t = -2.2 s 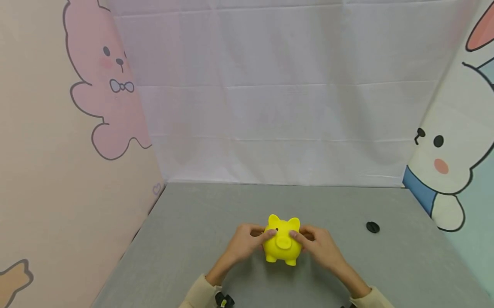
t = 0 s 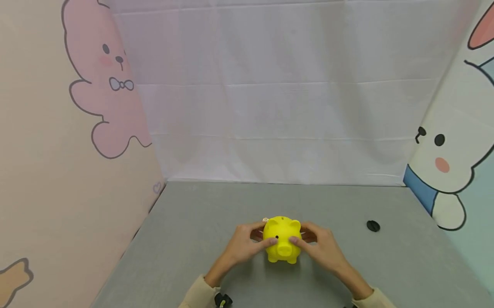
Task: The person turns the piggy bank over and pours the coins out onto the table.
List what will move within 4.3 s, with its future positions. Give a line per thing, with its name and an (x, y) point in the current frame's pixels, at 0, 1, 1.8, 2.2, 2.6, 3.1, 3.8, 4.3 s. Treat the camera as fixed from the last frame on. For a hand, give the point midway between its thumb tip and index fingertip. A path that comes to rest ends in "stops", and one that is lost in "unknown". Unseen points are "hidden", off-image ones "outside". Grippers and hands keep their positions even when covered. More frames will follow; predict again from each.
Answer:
yellow piggy bank: (283, 240) (281, 242) (281, 236) (283, 234) (292, 231) (319, 227) (349, 226) (352, 226)
left hand: (273, 232) (273, 235) (271, 235) (275, 233) (284, 230) (312, 226) (342, 227) (344, 226)
right hand: (289, 233) (289, 236) (288, 237) (291, 234) (299, 231) (327, 226) (358, 226) (361, 226)

